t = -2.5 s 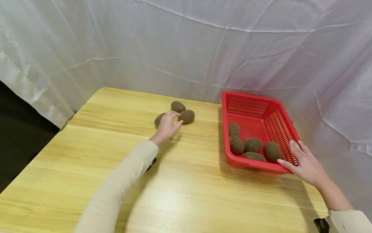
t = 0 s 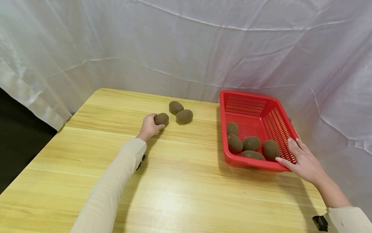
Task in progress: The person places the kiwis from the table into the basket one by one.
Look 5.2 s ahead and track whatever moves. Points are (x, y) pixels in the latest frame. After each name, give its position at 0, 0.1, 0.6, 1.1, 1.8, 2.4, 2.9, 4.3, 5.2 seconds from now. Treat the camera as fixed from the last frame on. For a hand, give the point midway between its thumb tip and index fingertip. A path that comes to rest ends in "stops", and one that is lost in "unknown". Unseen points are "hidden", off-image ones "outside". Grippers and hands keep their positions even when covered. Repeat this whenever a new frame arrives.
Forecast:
brown kiwi: (162, 120) (161, 120) (161, 121) (161, 120) (164, 115) (170, 114) (181, 114) (220, 112) (242, 123)
left hand: (162, 120) (162, 120) (162, 119) (162, 118) (165, 114) (170, 113) (181, 114) (221, 111) (243, 122)

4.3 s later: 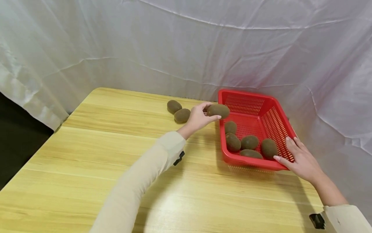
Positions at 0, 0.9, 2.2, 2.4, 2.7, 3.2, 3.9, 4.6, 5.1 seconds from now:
brown kiwi: (218, 111) (240, 122) (243, 130) stops
left hand: (219, 110) (242, 121) (247, 127) (245, 122) (226, 110) (199, 110) (188, 111) (183, 115) (183, 115)

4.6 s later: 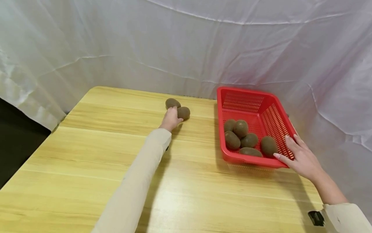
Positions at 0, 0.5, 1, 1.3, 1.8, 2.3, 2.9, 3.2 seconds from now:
brown kiwi: (183, 113) (183, 114) (185, 116) (186, 117) (187, 114) (192, 107) (202, 100) (206, 98)
left hand: (181, 113) (181, 113) (183, 114) (185, 117) (186, 114) (191, 107) (201, 101) (206, 99)

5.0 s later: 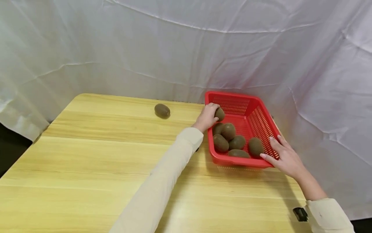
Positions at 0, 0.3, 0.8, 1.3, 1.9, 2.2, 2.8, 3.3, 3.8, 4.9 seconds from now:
brown kiwi: (219, 114) (219, 117) (230, 114) stops
left hand: (220, 112) (219, 114) (210, 108) (189, 107) (177, 108) (172, 108) (163, 110) stops

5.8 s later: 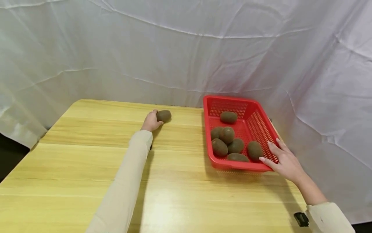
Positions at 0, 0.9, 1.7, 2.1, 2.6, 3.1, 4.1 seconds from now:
brown kiwi: (163, 116) (166, 125) (168, 126) (176, 128) (186, 125) (191, 122) (211, 125)
left hand: (161, 115) (164, 125) (167, 127) (173, 130) (183, 126) (188, 124) (208, 125)

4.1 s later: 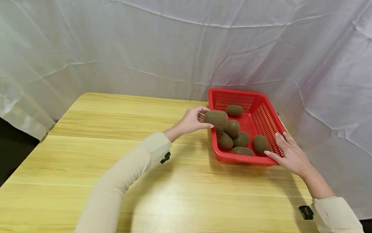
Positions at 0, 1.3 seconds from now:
brown kiwi: (216, 119) (233, 121)
left hand: (213, 119) (231, 120)

